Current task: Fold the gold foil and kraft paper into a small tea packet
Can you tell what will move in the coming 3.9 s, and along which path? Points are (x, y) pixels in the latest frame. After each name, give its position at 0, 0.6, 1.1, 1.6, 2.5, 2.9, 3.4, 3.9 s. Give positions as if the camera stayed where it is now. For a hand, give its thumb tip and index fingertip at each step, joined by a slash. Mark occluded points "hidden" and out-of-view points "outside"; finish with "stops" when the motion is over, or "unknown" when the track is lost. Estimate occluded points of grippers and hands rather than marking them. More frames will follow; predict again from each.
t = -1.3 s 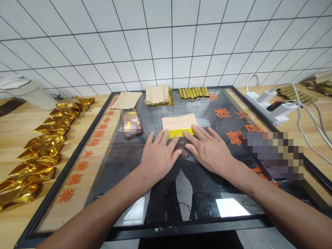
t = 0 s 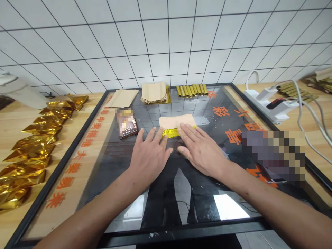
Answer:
gold foil sheet with kraft paper backing: (178, 126) (178, 126) (178, 125) (178, 128) (185, 135) (183, 137) (181, 138) (180, 138)
left hand: (170, 147)/(168, 140) (188, 150)/(185, 131) (175, 144)/(175, 134) (160, 135)/(170, 135) (174, 142)/(175, 144) (167, 140)/(175, 143) stops
right hand: (180, 146)/(180, 129) (184, 146)/(181, 131) (190, 139)/(188, 129) (198, 127)/(195, 117) (201, 125)/(196, 115) (201, 132)/(190, 119) (199, 128)/(189, 119) (200, 132)/(186, 125)

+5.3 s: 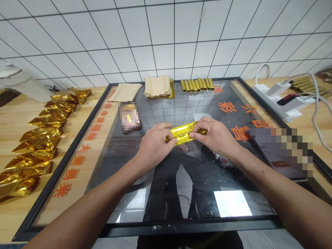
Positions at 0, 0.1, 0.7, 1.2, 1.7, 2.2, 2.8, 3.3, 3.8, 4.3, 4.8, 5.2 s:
left hand: (173, 139)/(171, 146) (173, 140)/(170, 146) (172, 139)/(169, 145) (172, 138)/(169, 145) (172, 141)/(169, 146) (170, 141)/(166, 148) (171, 142)/(173, 138) (194, 166)/(189, 148) (195, 167)/(191, 150) (184, 154)/(181, 144) (184, 154)/(183, 142) (188, 155)/(187, 141)
right hand: (192, 134)/(194, 137) (192, 133)/(194, 136) (195, 131)/(197, 133) (196, 129)/(199, 134) (196, 130)/(199, 134) (195, 131)/(198, 133) (195, 131)/(199, 133) stops

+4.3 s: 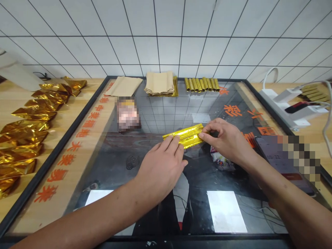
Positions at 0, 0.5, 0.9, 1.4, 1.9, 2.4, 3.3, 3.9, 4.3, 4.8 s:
left hand: (185, 159)/(182, 147) (185, 159)/(185, 146) (190, 161)/(189, 145) (191, 162)/(190, 146) (191, 162)/(191, 146) (191, 162)/(191, 148) (190, 162)/(192, 148) (191, 162)/(193, 146) (206, 180)/(196, 152) (204, 178)/(195, 155)
right hand: (201, 133)/(203, 137) (201, 133)/(204, 135) (200, 133)/(204, 136) (201, 133)/(204, 136) (201, 133)/(204, 135) (207, 130)/(208, 132) (207, 132)/(206, 122) (204, 143)/(190, 138) (205, 144)/(191, 137) (201, 147)/(189, 139)

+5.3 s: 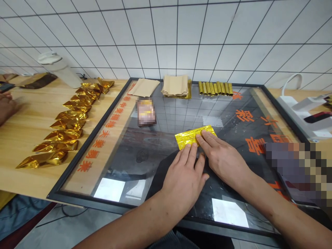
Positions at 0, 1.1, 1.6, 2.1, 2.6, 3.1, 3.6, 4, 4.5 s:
gold foil sheet with kraft paper backing: (195, 138) (195, 138) (196, 137) (196, 138) (197, 136) (196, 128) (195, 130) (198, 134) (198, 137)
left hand: (208, 173)/(202, 154) (197, 174)/(192, 156) (199, 158)/(198, 142) (199, 161)/(197, 143) (199, 159)/(196, 143) (203, 152)/(198, 137) (191, 138)/(194, 130) (185, 138)/(193, 137) (189, 142)/(197, 143)
right hand: (207, 150)/(197, 138) (207, 149)/(196, 137) (203, 147)/(197, 137) (204, 146)/(197, 137) (226, 134)/(214, 121) (209, 144)/(196, 131) (207, 136)/(202, 128) (212, 132)/(205, 126) (206, 137)/(201, 130)

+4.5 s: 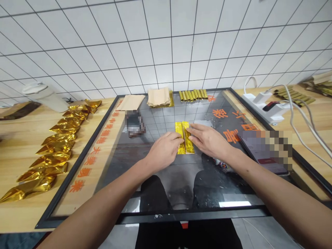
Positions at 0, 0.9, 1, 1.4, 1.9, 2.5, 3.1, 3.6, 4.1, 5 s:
gold foil sheet with kraft paper backing: (184, 138) (180, 140) (178, 138) (180, 137) (178, 137) (175, 140) (176, 139) stops
left hand: (177, 143)/(184, 144) (182, 146)/(182, 141) (182, 145)/(179, 140) (184, 148)/(178, 141) (180, 144)/(173, 140) (183, 153)/(179, 145) (183, 153)/(182, 138) (183, 153)/(182, 138) (183, 153)/(181, 139) (183, 154)/(180, 140)
right hand: (191, 136)/(187, 131) (194, 135)/(186, 129) (195, 134)/(187, 129) (195, 134)/(186, 130) (185, 146)/(178, 139) (186, 144)/(181, 133) (184, 147)/(180, 136) (181, 146)/(177, 133) (185, 139)/(183, 129) (189, 139)/(188, 128)

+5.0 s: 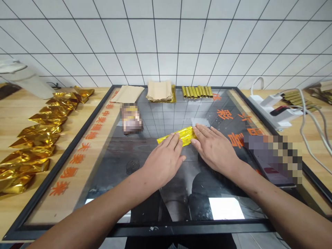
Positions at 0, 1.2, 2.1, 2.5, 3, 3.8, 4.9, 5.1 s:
left hand: (183, 156)/(181, 141) (184, 156)/(182, 140) (184, 156)/(183, 139) (182, 159)/(179, 140) (170, 163)/(165, 143) (167, 156)/(172, 145) (169, 138)/(171, 136) (168, 139)/(171, 135)
right hand: (192, 141)/(191, 128) (185, 140)/(184, 128) (181, 148)/(178, 134) (181, 149)/(178, 134) (181, 148)/(178, 133) (180, 149)/(178, 133) (193, 136)/(189, 122) (196, 134)/(190, 122)

